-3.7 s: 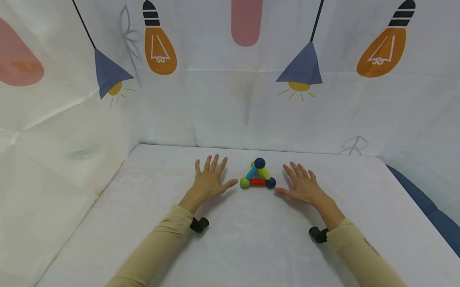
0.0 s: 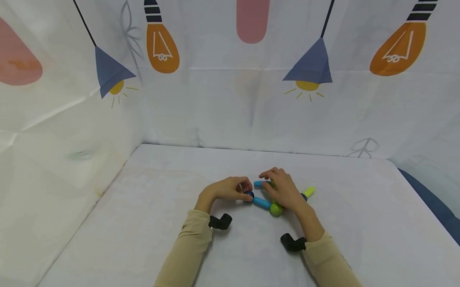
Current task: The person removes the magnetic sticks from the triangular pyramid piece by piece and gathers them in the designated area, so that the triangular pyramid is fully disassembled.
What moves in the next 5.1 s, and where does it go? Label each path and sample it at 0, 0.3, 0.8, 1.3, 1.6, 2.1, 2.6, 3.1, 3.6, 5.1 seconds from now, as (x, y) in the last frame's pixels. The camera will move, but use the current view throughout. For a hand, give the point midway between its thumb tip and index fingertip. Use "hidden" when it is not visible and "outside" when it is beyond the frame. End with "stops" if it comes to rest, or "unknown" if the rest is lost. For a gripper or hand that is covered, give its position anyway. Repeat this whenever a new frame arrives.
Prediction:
dark blue magnetic ball: (249, 195) (248, 194) (238, 171) (235, 167) (227, 165) stops
green magnetic ball: (273, 184) (272, 181) (272, 181) (272, 181) (272, 181) (272, 181) (272, 181) (272, 181) hidden (264, 190)
green magnetic ball: (276, 209) (276, 209) (276, 209) (276, 209) (276, 209) (271, 209) (271, 209) (270, 209) (271, 210) (273, 218)
light blue magnetic stick: (262, 203) (259, 200) (257, 201) (256, 199) (257, 201) (257, 202) (255, 209) (225, 188) (225, 186) hidden
light blue magnetic stick: (260, 184) (259, 183) (259, 183) (259, 183) (259, 183) (259, 183) (259, 183) (259, 183) (259, 183) (234, 187)
left hand: (253, 197) (253, 197) (241, 173) (239, 168) (236, 166) (262, 208) (259, 213) (228, 192) (228, 190) (237, 191)
right hand: (262, 183) (256, 204) (254, 207) (255, 201) (263, 200) (266, 205) (267, 207) (268, 208) (269, 191) (263, 191)

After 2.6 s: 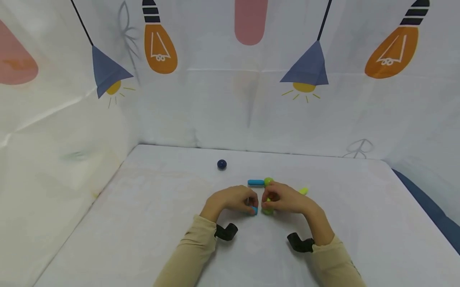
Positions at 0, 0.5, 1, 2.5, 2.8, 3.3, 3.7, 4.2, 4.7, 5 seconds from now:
green magnetic ball: (269, 182) (269, 182) hidden (261, 190) (262, 191) (264, 192) (259, 195) (255, 197) (252, 193) (251, 192)
green magnetic ball: (268, 209) (268, 209) (268, 211) (270, 218) (270, 219) (272, 220) (269, 224) (272, 224) (267, 220) (266, 219)
light blue magnetic stick: (252, 209) (223, 188) (222, 186) hidden (218, 185) stops
light blue magnetic stick: (256, 183) (256, 183) (256, 183) (232, 188) (227, 190) (225, 191) stops
lime magnetic stick: hidden hidden (268, 198) (266, 204) (266, 204) (268, 204) (263, 209) (263, 210) (259, 207) (257, 204)
lime magnetic stick: (303, 191) (303, 191) (303, 191) (297, 190) (297, 190) hidden hidden hidden (290, 187) (290, 188)
left hand: (256, 213) (225, 193) (226, 190) (235, 191) (229, 194) (237, 192) (264, 196) (259, 200) (256, 196) (256, 195)
right hand: (264, 207) (265, 208) (266, 191) (260, 192) (261, 191) (271, 195) (265, 200) (267, 199) (260, 206) (258, 207)

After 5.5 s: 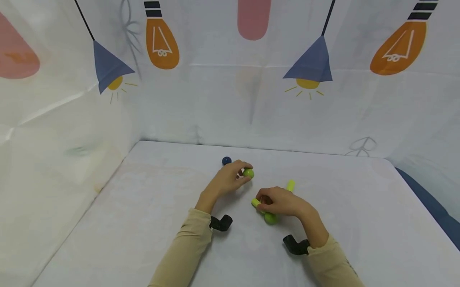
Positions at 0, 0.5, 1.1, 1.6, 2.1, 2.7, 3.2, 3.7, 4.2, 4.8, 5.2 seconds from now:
green magnetic ball: (249, 173) (217, 156) (219, 163) (214, 167) stops
green magnetic ball: (270, 218) (272, 218) (266, 206) (266, 206) (266, 204) (264, 200) stops
lime magnetic stick: (258, 205) (259, 206) (256, 200) (255, 197) (256, 196) (252, 198) (252, 200) (249, 201) (237, 198) (229, 195) (229, 195)
lime magnetic stick: (290, 186) (291, 186) (294, 185) (295, 184) (296, 185) (299, 186) (297, 186) (294, 185) (297, 187) (300, 184) (299, 183)
red magnetic stick: (273, 207) (271, 204) (273, 201) (275, 199) (274, 199) (274, 197) (272, 198) (271, 198) (270, 198) (275, 195) (275, 194)
left hand: (253, 175) (221, 157) (221, 163) (222, 158) (259, 197) (253, 203) (252, 205) (249, 206) (235, 203) (229, 198) (228, 198)
right hand: (259, 209) (259, 212) (256, 205) (263, 206) (262, 205) (262, 203) (261, 204) (259, 205) (259, 203) (268, 200) (270, 201)

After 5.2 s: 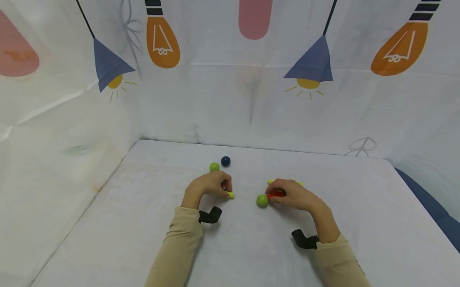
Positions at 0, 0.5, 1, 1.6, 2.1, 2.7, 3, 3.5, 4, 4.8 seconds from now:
dark blue magnetic ball: hidden hidden hidden hidden hidden hidden hidden (278, 187) (271, 190) (267, 193)
green magnetic ball: (262, 201) (260, 200) (260, 198) (243, 167) (202, 158) (208, 163) stops
lime magnetic stick: (270, 181) (270, 181) (269, 181) (269, 182) (269, 182) (269, 181) (267, 184) (265, 187) (260, 193) (257, 197)
lime magnetic stick: (300, 183) (300, 185) (299, 185) (299, 184) (299, 185) (298, 185) (292, 183) (283, 179) (266, 179) (260, 188)
red magnetic stick: (275, 194) (273, 194) (273, 194) (272, 195) (271, 197) (269, 200) (270, 199) (269, 203) (271, 209) (276, 198)
left hand: (228, 197) (253, 192) (264, 202) (246, 167) (204, 156) (206, 161) (208, 151) (264, 186) (261, 196) (257, 201)
right hand: (270, 201) (268, 200) (267, 200) (267, 202) (266, 203) (267, 199) (268, 195) (269, 207) (270, 211) (277, 201)

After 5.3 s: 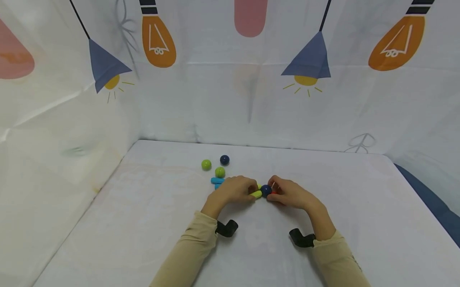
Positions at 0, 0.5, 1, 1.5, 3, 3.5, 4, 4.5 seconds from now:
lime magnetic stick: (256, 195) (254, 197) (235, 196) (234, 198) hidden hidden hidden (222, 201)
lime magnetic stick: (259, 187) (257, 187) (252, 186) (251, 185) (255, 195) (255, 198) (251, 204) (236, 201)
left hand: (257, 198) (254, 200) (233, 200) (231, 200) (258, 199) (258, 203) (251, 208) (236, 206)

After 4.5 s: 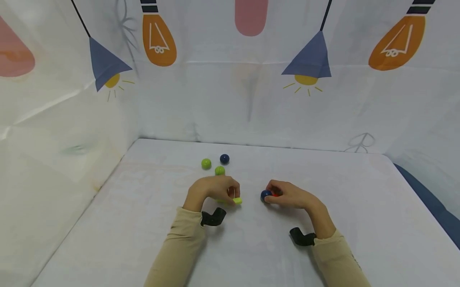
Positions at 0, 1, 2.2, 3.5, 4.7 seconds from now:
dark blue magnetic ball: (266, 195) (265, 195) (261, 196) (205, 152) (205, 163)
lime magnetic stick: (236, 200) (232, 204) hidden (229, 206) (229, 206)
red magnetic stick: (275, 195) (276, 196) (271, 198) (275, 204) (275, 204)
left hand: (236, 205) (232, 207) (265, 204) (208, 151) (205, 161)

